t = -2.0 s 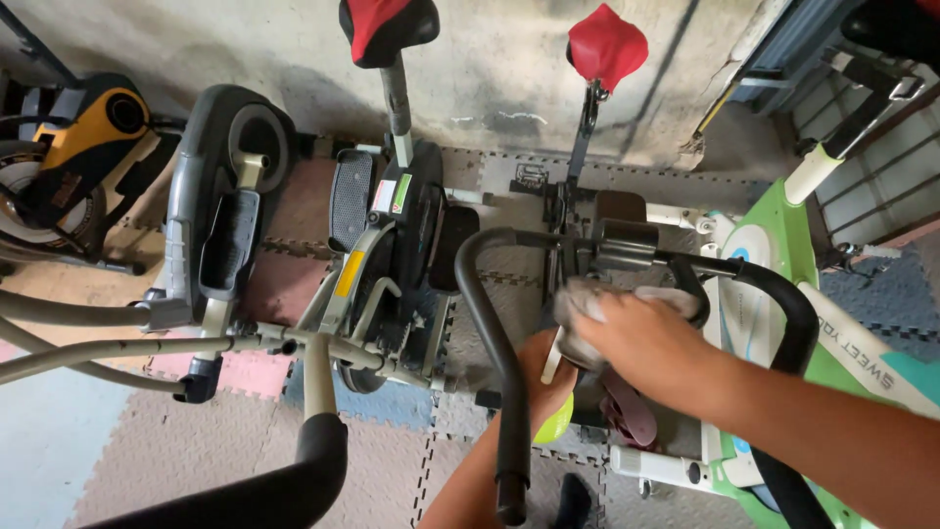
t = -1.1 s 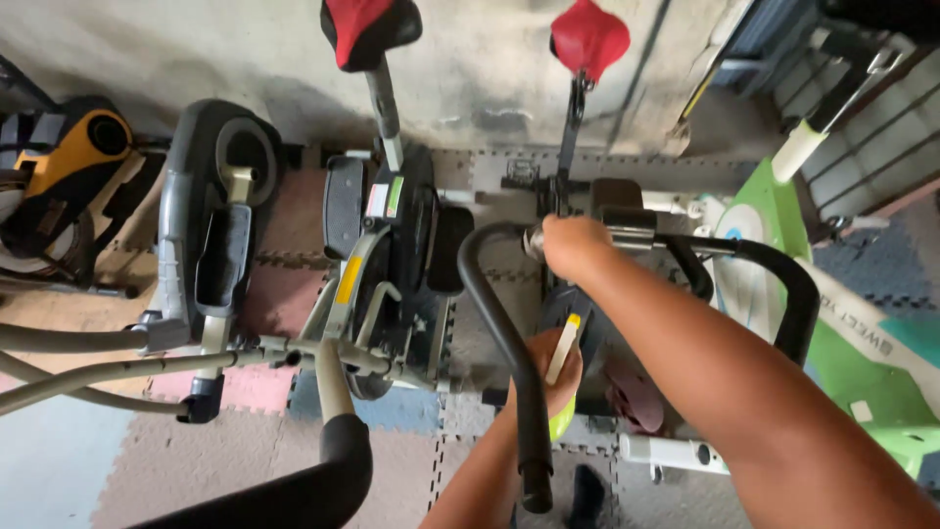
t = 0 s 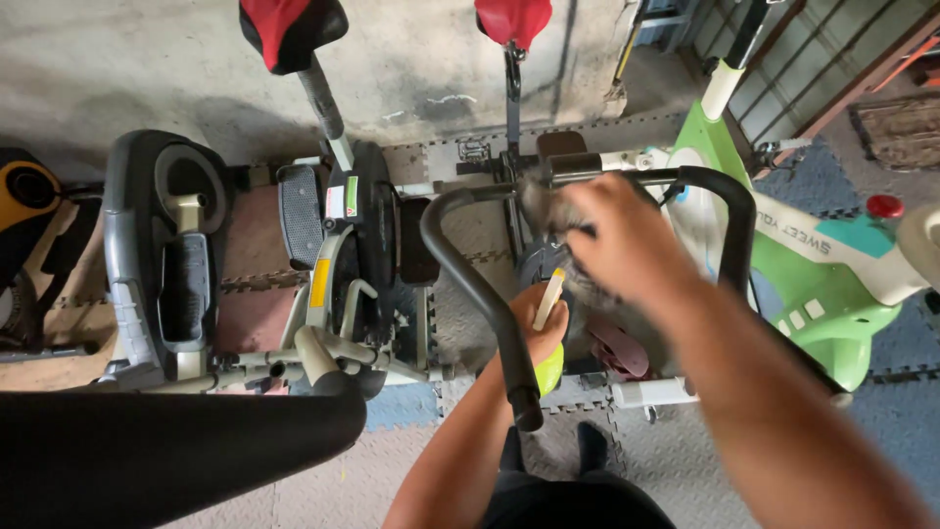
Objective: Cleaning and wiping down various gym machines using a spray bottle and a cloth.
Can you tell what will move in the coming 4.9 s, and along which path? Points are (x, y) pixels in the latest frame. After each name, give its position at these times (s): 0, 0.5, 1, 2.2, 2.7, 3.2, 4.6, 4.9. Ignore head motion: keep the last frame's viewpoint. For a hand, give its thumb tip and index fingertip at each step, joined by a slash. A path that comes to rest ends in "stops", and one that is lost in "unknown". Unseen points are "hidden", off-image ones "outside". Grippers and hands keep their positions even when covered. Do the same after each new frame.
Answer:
yellow-green spray bottle with white trigger head: (546, 338) (555, 331) (547, 340) (521, 381) (564, 429) outside (469, 456) (468, 453)
grey-brown cleaning cloth: (555, 210) (638, 233) (600, 265) (553, 277) (673, 283) (562, 329) (531, 299) (528, 319)
left hand: (561, 307)/(558, 309) (568, 296)/(565, 301) (556, 306)/(553, 308) (536, 351)/(544, 345) (581, 389)/(580, 377) (593, 501)/(586, 481) (501, 427)/(499, 409) (495, 424)/(494, 401)
right hand: (567, 247)/(562, 219) (652, 267)/(646, 227) (639, 274)/(621, 251) (569, 309)/(559, 291) (645, 299)/(658, 274) (585, 359)/(565, 331) (542, 304)/(527, 291) (553, 326)/(528, 317)

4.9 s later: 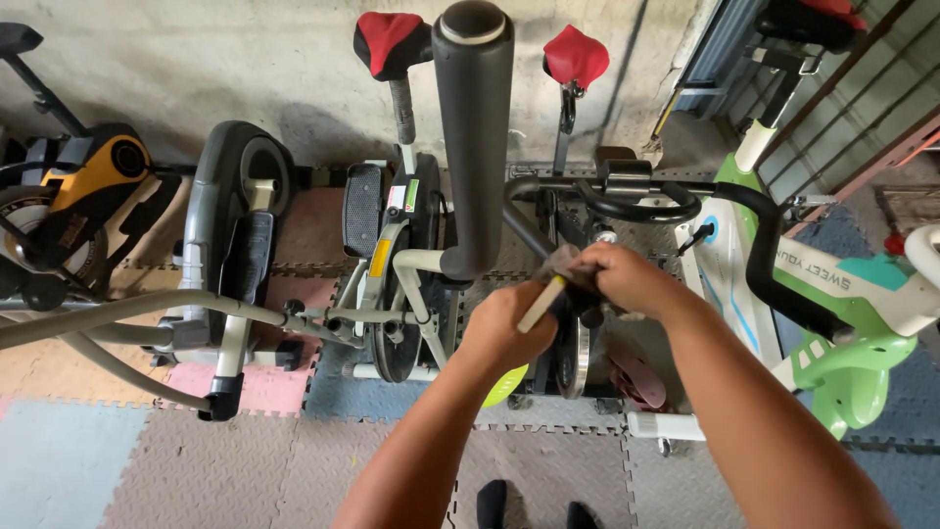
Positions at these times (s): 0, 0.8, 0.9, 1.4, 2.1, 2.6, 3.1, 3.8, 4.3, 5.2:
yellow-green spray bottle with white trigger head: (520, 344) (515, 358) (518, 356) (526, 356) (528, 360) (533, 359) (537, 357) (546, 357) (548, 353) (555, 345)
grey-brown cleaning cloth: (570, 272) (566, 287) (554, 266) (556, 264) (554, 250) (584, 269) (588, 271) (557, 254) (547, 248) (559, 278)
left hand: (547, 318)/(546, 305) (538, 328)/(540, 301) (540, 328)/(542, 303) (544, 328)/(545, 304) (546, 334)/(550, 308) (550, 334)/(552, 311) (558, 333)/(560, 303) (559, 344)/(572, 297) (560, 341)/(570, 298) (566, 335)/(570, 286)
right hand: (592, 279)/(570, 271) (587, 275)/(568, 290) (578, 262)/(553, 273) (578, 268)/(558, 275) (575, 257)/(559, 251) (595, 282)/(583, 266) (596, 289)/(588, 274) (571, 263)/(565, 250) (575, 263)/(555, 255) (560, 268)/(543, 279)

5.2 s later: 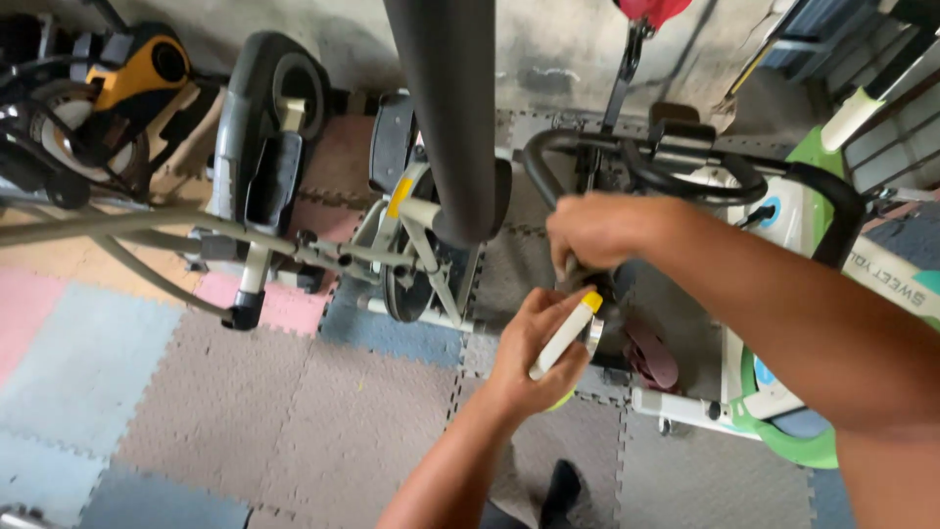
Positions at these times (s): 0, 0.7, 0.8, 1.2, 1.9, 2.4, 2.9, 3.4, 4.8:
yellow-green spray bottle with white trigger head: (560, 357) (551, 340) (551, 335) (554, 333) (533, 334) (518, 287) (521, 264) (508, 222) (534, 292)
grey-brown cleaning cloth: (582, 273) (550, 196) (576, 215) (613, 244) (567, 230) (561, 223) (549, 203) (520, 155) (500, 161)
left hand: (575, 347)/(589, 293) (562, 327)/(569, 279) (564, 322)/(568, 277) (568, 314)/(578, 267) (547, 319)/(560, 282) (530, 269)/(543, 237) (532, 250)/(539, 211) (517, 194)/(517, 164) (545, 286)/(557, 252)
right hand: (585, 262)/(564, 271) (582, 206)/(555, 201) (595, 222)/(578, 207) (618, 253)/(598, 234) (574, 235)/(567, 216) (571, 246)/(556, 234) (551, 231)/(555, 222) (524, 176)/(523, 166) (519, 154)/(514, 148)

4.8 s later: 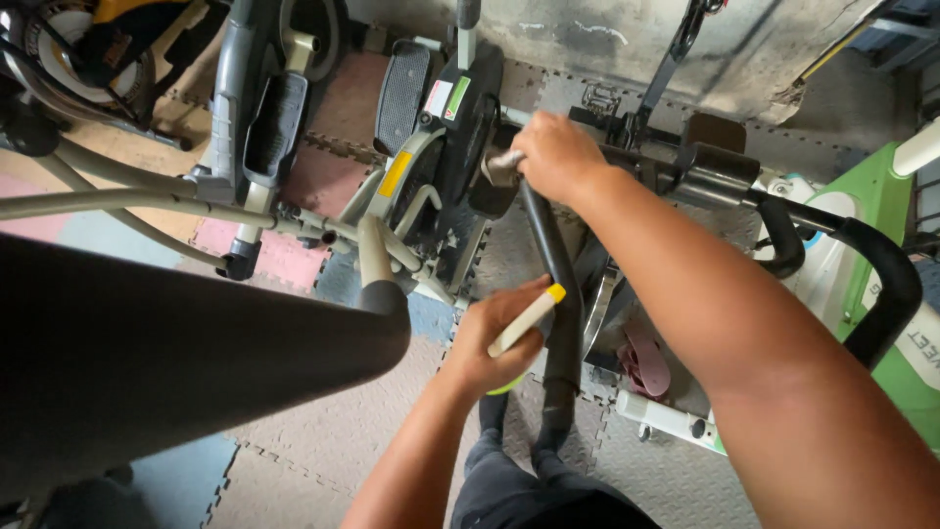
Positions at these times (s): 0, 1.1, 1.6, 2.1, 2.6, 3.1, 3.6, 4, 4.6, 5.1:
yellow-green spray bottle with white trigger head: (514, 344) (516, 344) (520, 342) (526, 319) (529, 315) (510, 293) (502, 230) (505, 235) (512, 250) (512, 246)
grey-brown cleaning cloth: (502, 166) (610, 266) (561, 206) (588, 263) (530, 189) (575, 242) (588, 121) (535, 165) (543, 148) (565, 126)
left hand: (529, 338)/(548, 301) (529, 333)/(556, 301) (534, 337)/(567, 298) (540, 318)/(565, 283) (538, 319)/(565, 280) (529, 272)/(536, 237) (525, 188)/(520, 186) (525, 193)/(518, 192) (534, 219)/(543, 190) (535, 217)/(542, 190)
right hand: (526, 160)/(521, 152) (602, 274)/(587, 271) (563, 224)/(558, 210) (590, 272)/(579, 256) (559, 170)/(545, 174) (578, 241)/(562, 223) (584, 115)/(588, 119) (539, 166)/(535, 157) (570, 141)/(541, 139) (584, 128)/(570, 115)

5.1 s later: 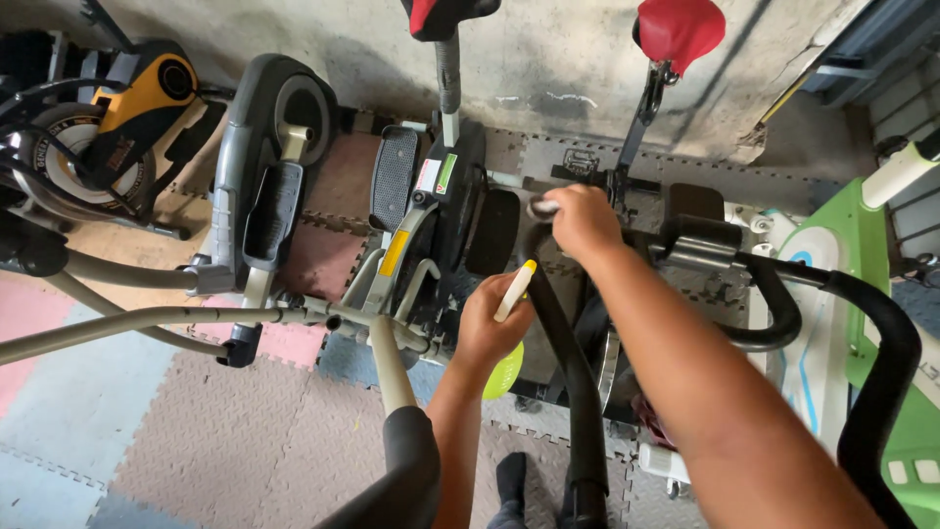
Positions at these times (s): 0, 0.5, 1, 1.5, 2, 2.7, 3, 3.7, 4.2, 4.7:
yellow-green spray bottle with white trigger head: (505, 332) (508, 334) (509, 336) (511, 340) (507, 308) (498, 253) stops
grey-brown cleaning cloth: (545, 207) (575, 264) (556, 267) (555, 263) (556, 192) (583, 219) (579, 228) (599, 242) (575, 227) (611, 265)
left hand: (525, 303)/(528, 276) (528, 304)/(532, 280) (527, 308)/(531, 276) (532, 311)/(534, 274) (523, 279)/(524, 245) (525, 229)/(517, 196) (526, 229)/(514, 201) (538, 236)/(512, 197) stops
right hand: (562, 207)/(548, 197) (584, 266)/(585, 244) (560, 278)/(548, 257) (559, 275)/(548, 275) (567, 207)/(558, 181) (593, 237)/(578, 214) (589, 232)/(571, 219) (597, 240)/(587, 238) (598, 239)/(577, 216) (595, 288)/(583, 261)

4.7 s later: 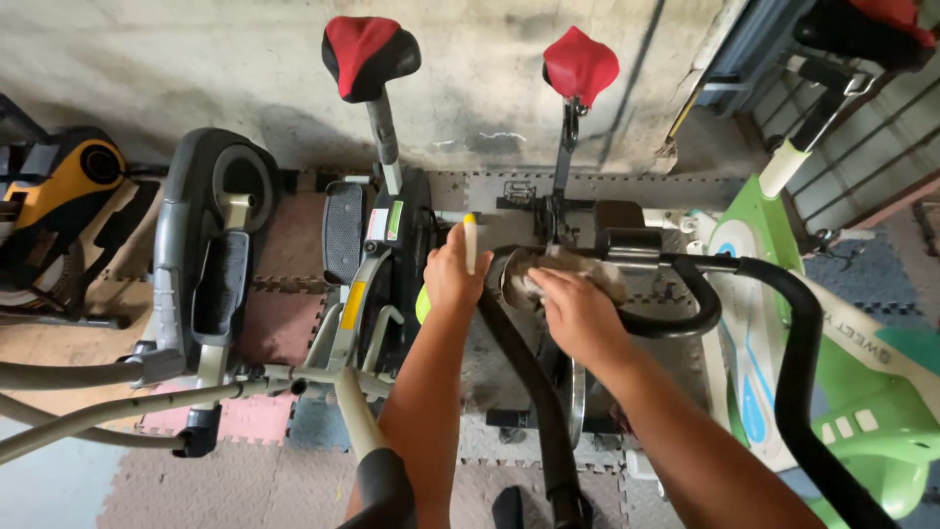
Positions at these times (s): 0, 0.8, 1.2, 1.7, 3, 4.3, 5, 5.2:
yellow-green spray bottle with white trigger head: (449, 275) (453, 301) (488, 359) (433, 282) (505, 382) (545, 379) (558, 349) (564, 366)
grey-brown cleaning cloth: (555, 275) (528, 277) (519, 281) (528, 281) (574, 261) (583, 382) (561, 273) (552, 261)
left hand: (489, 256)/(461, 224) (457, 268)/(438, 255) (503, 308)/(477, 286) (457, 257)/(441, 235) (514, 363)/(505, 351) (550, 356)/(554, 328) (564, 328)/(553, 307) (563, 339)/(563, 318)
right hand: (545, 297)/(530, 274) (545, 264)/(537, 257) (540, 262)/(537, 257) (550, 271)/(540, 271) (590, 281)/(576, 255) (597, 363)/(591, 337) (593, 268)/(561, 274) (571, 257)/(554, 265)

